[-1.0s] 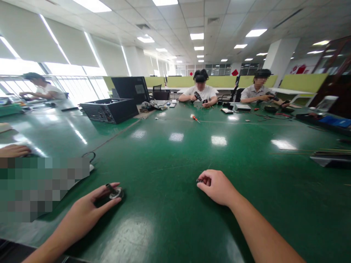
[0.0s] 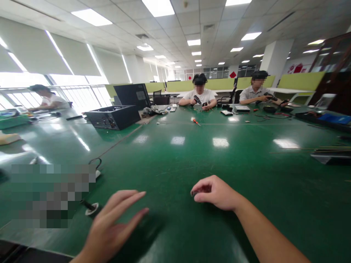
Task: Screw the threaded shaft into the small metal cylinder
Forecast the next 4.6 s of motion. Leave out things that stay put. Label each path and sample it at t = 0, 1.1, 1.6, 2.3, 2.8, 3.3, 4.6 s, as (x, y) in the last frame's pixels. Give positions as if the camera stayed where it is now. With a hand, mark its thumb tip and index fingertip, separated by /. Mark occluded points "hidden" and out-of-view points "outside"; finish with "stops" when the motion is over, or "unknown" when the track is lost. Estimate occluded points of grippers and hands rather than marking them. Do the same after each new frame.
metal cylinder with shaft: (92, 209) (92, 209) (92, 209) (134, 184) (193, 176) stops
small dark coil spring: (195, 193) (85, 197) (106, 189) (132, 180) (203, 177) (205, 181) (207, 182)
left hand: (153, 212)/(157, 195) (87, 198)/(88, 195) unknown
right hand: (194, 202)/(191, 197) (199, 219)/(189, 204) (199, 218)/(190, 202) (198, 205)/(192, 192) (213, 186)/(204, 170) (203, 186)/(200, 184) (203, 184)/(202, 184)

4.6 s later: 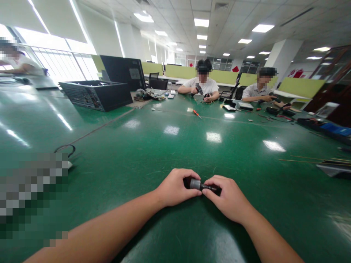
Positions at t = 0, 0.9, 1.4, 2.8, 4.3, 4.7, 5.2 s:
metal cylinder with shaft: (196, 184) (196, 184) (197, 183) (25, 258) (25, 258) (56, 238) (208, 196)
small dark coil spring: (209, 188) (210, 187) (215, 186) (202, 196) (55, 203) (71, 200) (201, 185)
left hand: (200, 194)/(200, 183) (199, 194)/(200, 183) (199, 191)/(199, 181) (117, 226)/(120, 206) (69, 205)/(73, 200) (98, 207)/(100, 189) (199, 197)/(201, 185)
right hand: (205, 191)/(203, 190) (208, 191)/(206, 191) (213, 190)/(212, 190) (201, 204)/(196, 198) (203, 219)/(194, 201) (203, 218)/(195, 201) (206, 192)/(202, 182)

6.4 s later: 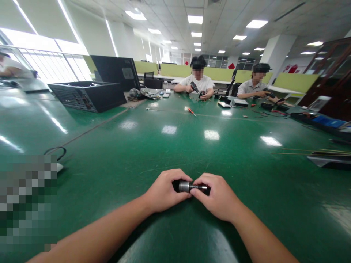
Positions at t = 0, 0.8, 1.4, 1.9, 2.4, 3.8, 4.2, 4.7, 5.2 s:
metal cylinder with shaft: (185, 186) (187, 190) (187, 187) (186, 187) (186, 186) (188, 187) (188, 186) (185, 182) (183, 176)
small dark coil spring: (196, 187) (197, 192) (198, 190) (194, 187) (193, 186) (193, 186) (197, 185) (201, 183) (206, 176)
left hand: (191, 194)/(192, 186) (189, 200)/(195, 191) (192, 197)/(195, 186) (191, 197)/(194, 185) (191, 196)/(194, 185) (192, 195)/(195, 187) (190, 194)/(193, 183) (189, 189)/(190, 180) (188, 181)/(187, 173)
right hand: (193, 191)/(193, 192) (194, 196)/(193, 196) (198, 195)/(193, 190) (197, 190)/(190, 187) (196, 190)/(188, 186) (194, 192)/(187, 187) (195, 189)/(193, 187) (201, 187)/(198, 185) (205, 179)/(203, 177)

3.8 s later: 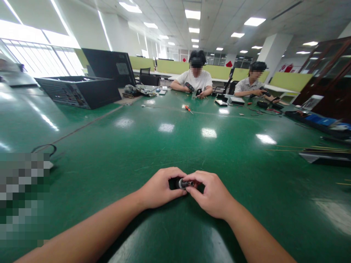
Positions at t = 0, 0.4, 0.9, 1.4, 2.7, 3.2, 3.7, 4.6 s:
metal cylinder with shaft: (182, 183) (182, 182) (180, 178) (177, 173) (91, 200) (23, 214) outside outside
small dark coil spring: (189, 183) (192, 182) (196, 180) (202, 173) (203, 173) (202, 173) (187, 188) hidden
left hand: (187, 191)/(190, 183) (186, 191)/(188, 180) (184, 186)/(185, 177) (183, 178)/(182, 170) (104, 204)/(106, 190) (36, 216)/(39, 203) (109, 234)/(113, 213) unknown
right hand: (189, 189)/(182, 184) (190, 186)/(188, 184) (196, 184)/(193, 182) (201, 176)/(198, 174) (203, 176)/(202, 175) (203, 177)/(201, 173) (188, 192)/(185, 188) (187, 203)/(180, 191)

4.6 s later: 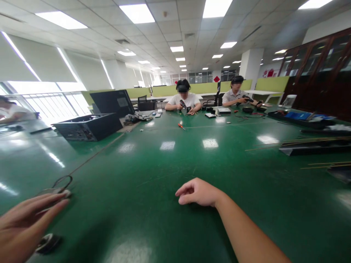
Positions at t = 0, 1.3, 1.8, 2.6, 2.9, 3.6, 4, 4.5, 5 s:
metal cylinder with shaft: (47, 243) (47, 243) (120, 196) (168, 165) (173, 166) (173, 168) (174, 169) (174, 169) (176, 172)
small dark coil spring: hidden hidden hidden (173, 163) (181, 165) (183, 168) (184, 169) (185, 169) (196, 174)
right hand: (179, 205)/(174, 197) (179, 206)/(175, 198) (178, 207)/(174, 197) (198, 172)/(197, 163) (187, 173)/(186, 161) (181, 169)/(182, 168) (182, 170)/(182, 171) (184, 171)/(184, 171) (194, 177)/(194, 177)

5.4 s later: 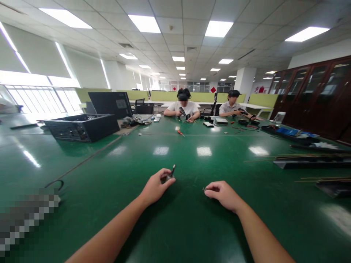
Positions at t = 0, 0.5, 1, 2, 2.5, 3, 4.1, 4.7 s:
metal cylinder with shaft: (170, 175) (136, 196) (56, 244) (56, 244) hidden hidden (192, 192) (192, 192)
small dark coil spring: (206, 189) (201, 192) (199, 208) hidden hidden hidden (202, 192) (202, 192)
right hand: (204, 191)/(203, 193) (202, 196)/(200, 196) (199, 214)/(194, 209) (200, 217)/(192, 209) (200, 216)/(192, 207) (199, 208)/(192, 198) (199, 195)/(197, 195) (200, 194)/(197, 194)

